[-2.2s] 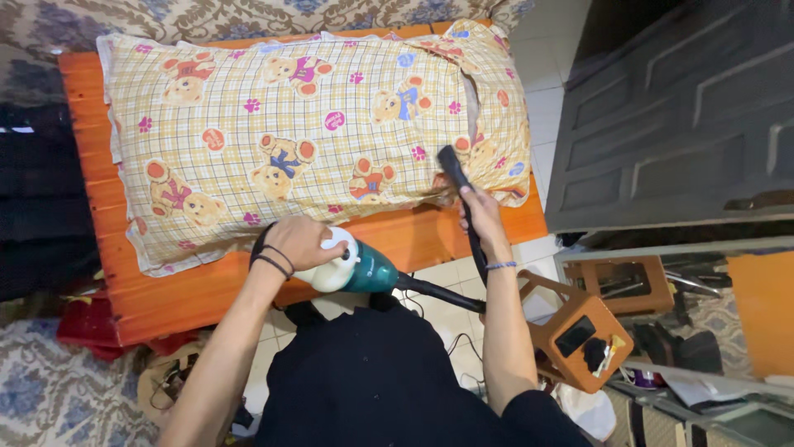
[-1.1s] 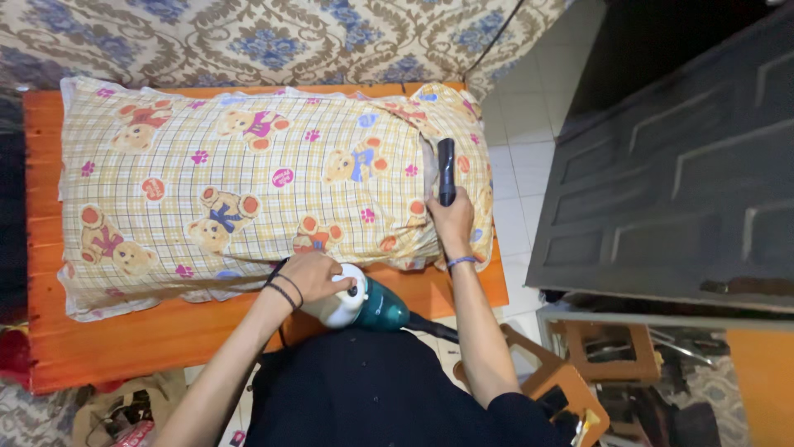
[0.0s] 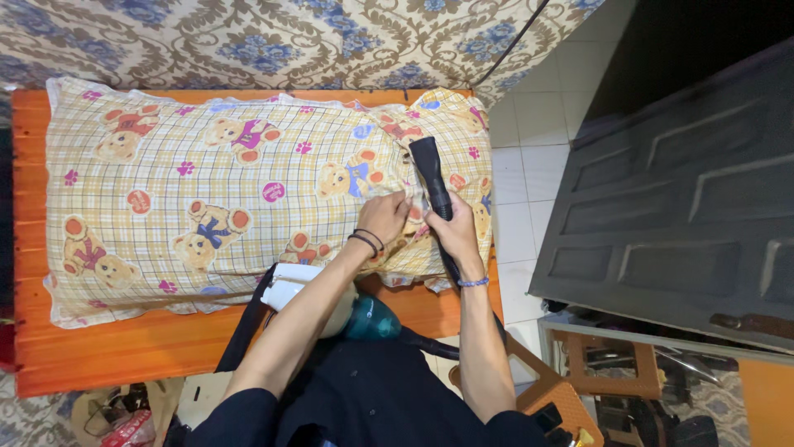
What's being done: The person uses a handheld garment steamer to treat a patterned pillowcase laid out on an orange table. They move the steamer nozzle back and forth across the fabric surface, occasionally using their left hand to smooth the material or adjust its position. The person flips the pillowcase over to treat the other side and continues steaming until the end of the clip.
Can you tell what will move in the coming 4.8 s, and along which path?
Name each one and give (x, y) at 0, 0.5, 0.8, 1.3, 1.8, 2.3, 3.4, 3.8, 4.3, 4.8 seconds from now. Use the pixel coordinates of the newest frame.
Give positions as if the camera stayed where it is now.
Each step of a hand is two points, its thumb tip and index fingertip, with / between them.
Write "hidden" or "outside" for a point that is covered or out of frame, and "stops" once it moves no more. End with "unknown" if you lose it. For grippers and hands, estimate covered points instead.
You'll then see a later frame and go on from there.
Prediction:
yellow plaid teddy-bear pillow: (270, 199) (267, 204) (266, 202) (259, 204) (253, 202) (255, 199) (247, 195) (247, 194) (247, 197) (236, 203)
left hand: (408, 200)/(402, 209) (398, 224)/(394, 217) (403, 215)/(400, 224) (396, 210)/(393, 221) (400, 218)/(423, 183) (426, 196)/(407, 176) (373, 189)/(364, 193) (369, 188)/(360, 190) (364, 191)/(360, 191) (354, 192)/(349, 191)
right hand: (425, 213)/(427, 201) (389, 217)/(390, 208) (396, 201)/(397, 205) (434, 197)/(446, 186) (458, 203)/(466, 196) (480, 213)/(485, 206) (462, 216)/(467, 203) (477, 219)/(482, 209) (496, 221)/(496, 216) (478, 231)/(475, 219)

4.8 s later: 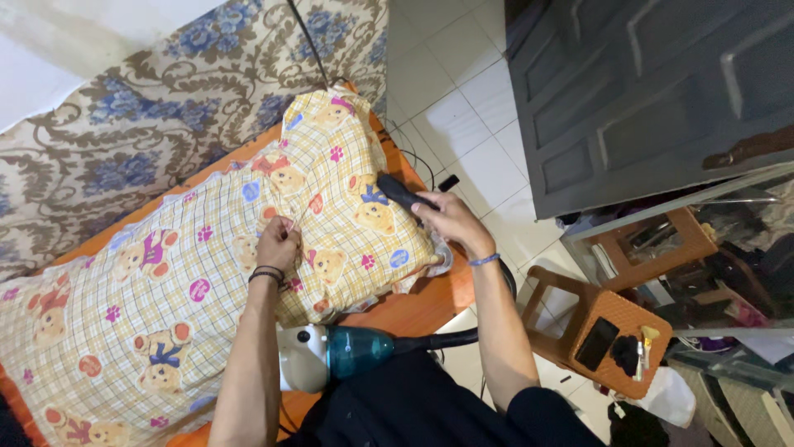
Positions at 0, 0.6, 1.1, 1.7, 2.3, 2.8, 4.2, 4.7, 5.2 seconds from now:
teal and white handheld steamer with black hose: (330, 354) (327, 350) (326, 349) (336, 348) (339, 344) (347, 340) (336, 338) stops
left hand: (299, 227)/(295, 229) (308, 223)/(305, 225) (312, 219)/(309, 221) (320, 220)/(319, 219) (323, 216)/(317, 204) (331, 166)/(330, 171) (310, 194)/(310, 199) stops
right hand: (417, 209)/(413, 198) (396, 187)/(402, 175) (358, 200)/(364, 189) (362, 200)/(367, 181) (363, 188)/(370, 178) (371, 181)/(375, 167) (355, 144)/(359, 127) (356, 128)/(359, 110) (354, 128)/(356, 112)

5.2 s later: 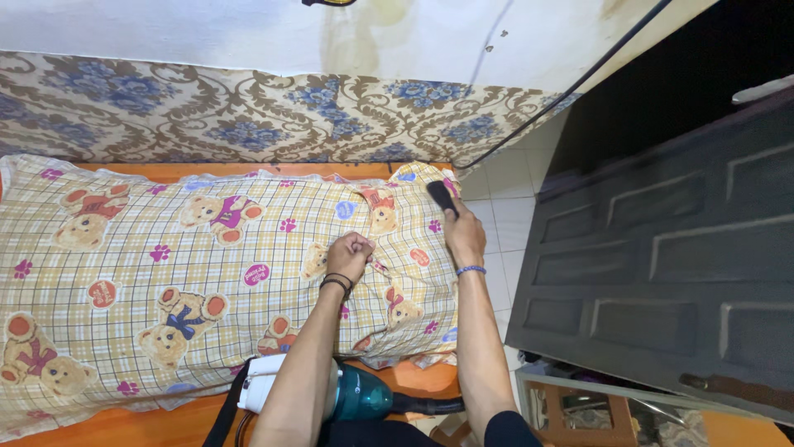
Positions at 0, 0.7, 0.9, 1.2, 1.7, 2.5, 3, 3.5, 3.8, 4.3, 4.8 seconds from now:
left hand: (373, 243)/(371, 248) (373, 248)/(368, 253) (374, 250)/(370, 254) (373, 249)/(370, 253) (378, 249)/(375, 250) (380, 254)/(387, 233) stops
right hand: (447, 209)/(451, 197) (404, 210)/(404, 200) (416, 200)/(420, 190) (415, 203)/(420, 192) (419, 206)/(424, 194) (416, 213)/(418, 197) (424, 209)/(428, 199) (429, 200)/(430, 192) (436, 198)/(441, 188) (458, 228)/(463, 215) (475, 261)/(478, 248)

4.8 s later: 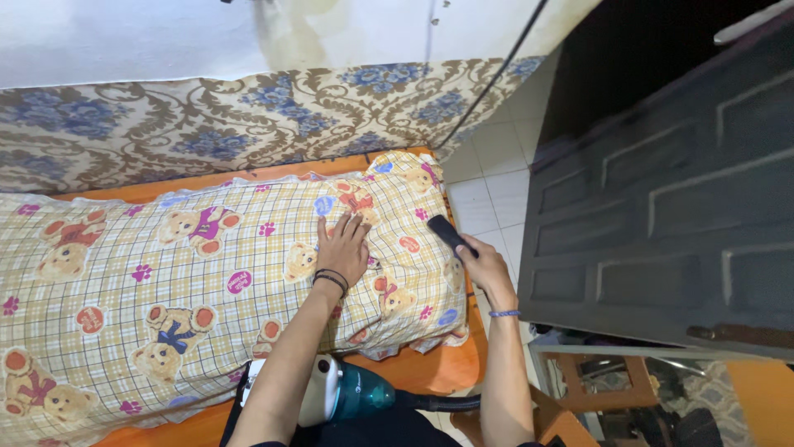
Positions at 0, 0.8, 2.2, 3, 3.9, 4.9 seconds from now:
teal and white handheld steamer with black hose: (340, 390) (335, 389) (349, 381) (336, 400) outside outside
left hand: (363, 245)/(365, 226) (362, 245)/(362, 229) (284, 384)/(261, 354) (276, 398)/(249, 378) outside outside
right hand: (459, 245)/(462, 232) (434, 258)/(435, 242) (334, 363)/(337, 340) (292, 409)/(292, 366) outside outside

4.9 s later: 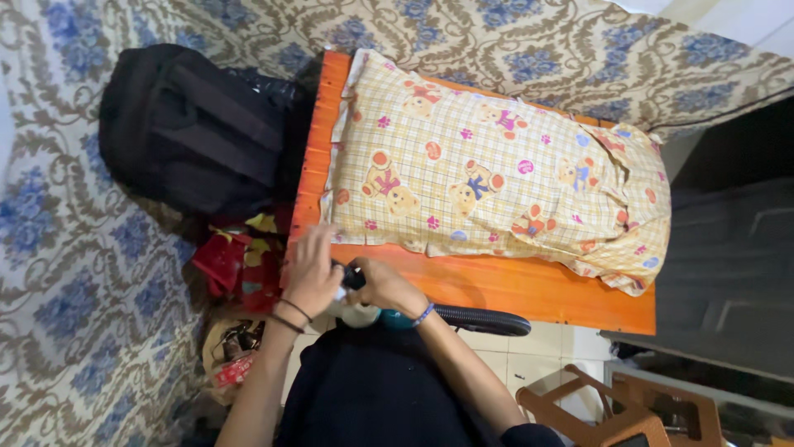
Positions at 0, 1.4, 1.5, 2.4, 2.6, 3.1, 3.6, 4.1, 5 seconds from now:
left hand: (336, 267)/(331, 229) (395, 187)/(359, 147) (396, 187)/(353, 149) (355, 168)/(340, 164) (391, 188)/(374, 162) (420, 225)/(439, 190) (415, 203)/(433, 195) (415, 210)/(431, 202) (420, 218)/(437, 194)
right hand: (347, 302)/(351, 273) (506, 207)/(505, 213) (507, 208)/(495, 203) (530, 205)/(513, 189) (533, 200)/(516, 183) (519, 197)/(510, 192) (531, 240)/(546, 229) (517, 228)/(533, 162) (526, 160)/(533, 152)

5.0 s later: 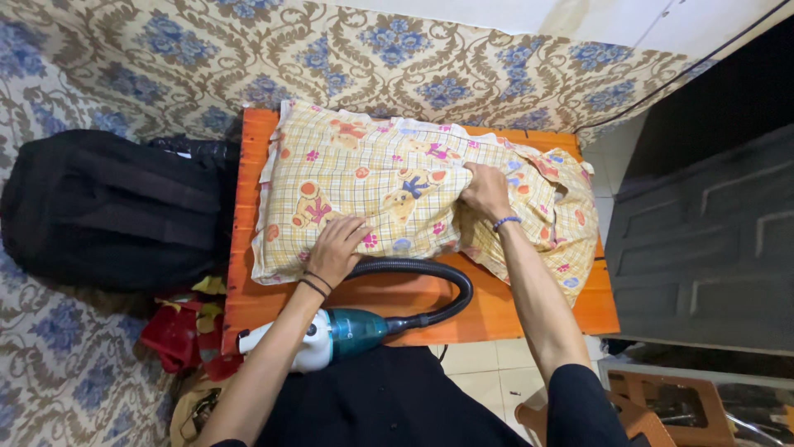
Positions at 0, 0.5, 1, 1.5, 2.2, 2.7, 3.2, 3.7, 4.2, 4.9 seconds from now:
yellow plaid teddy-bear pillow: (428, 192) (436, 199) (441, 212) (453, 223) (487, 285) (460, 254) (448, 210) (416, 192) (408, 198) (408, 198)
teal and white handheld steamer with black hose: (331, 337) (331, 337) (331, 337) (331, 337) (331, 337) (331, 337) (331, 337) (346, 357) (343, 349) (375, 341)
left hand: (358, 254)/(368, 228) (366, 257)/(358, 219) (339, 247)/(326, 216) (350, 247)/(334, 217) (376, 298)/(383, 274) (309, 261)/(347, 245) (313, 264)/(349, 255) (373, 279)/(377, 266) (374, 277)/(370, 268) (422, 280)/(420, 268)
right hand: (453, 182)/(460, 173) (487, 162)/(488, 143) (462, 195)/(463, 192) (485, 173)/(475, 179) (588, 173)/(564, 165) (599, 172)/(580, 149) (570, 153)/(558, 132) (452, 153)/(438, 160) (441, 218)/(444, 213) (486, 261)/(487, 274)

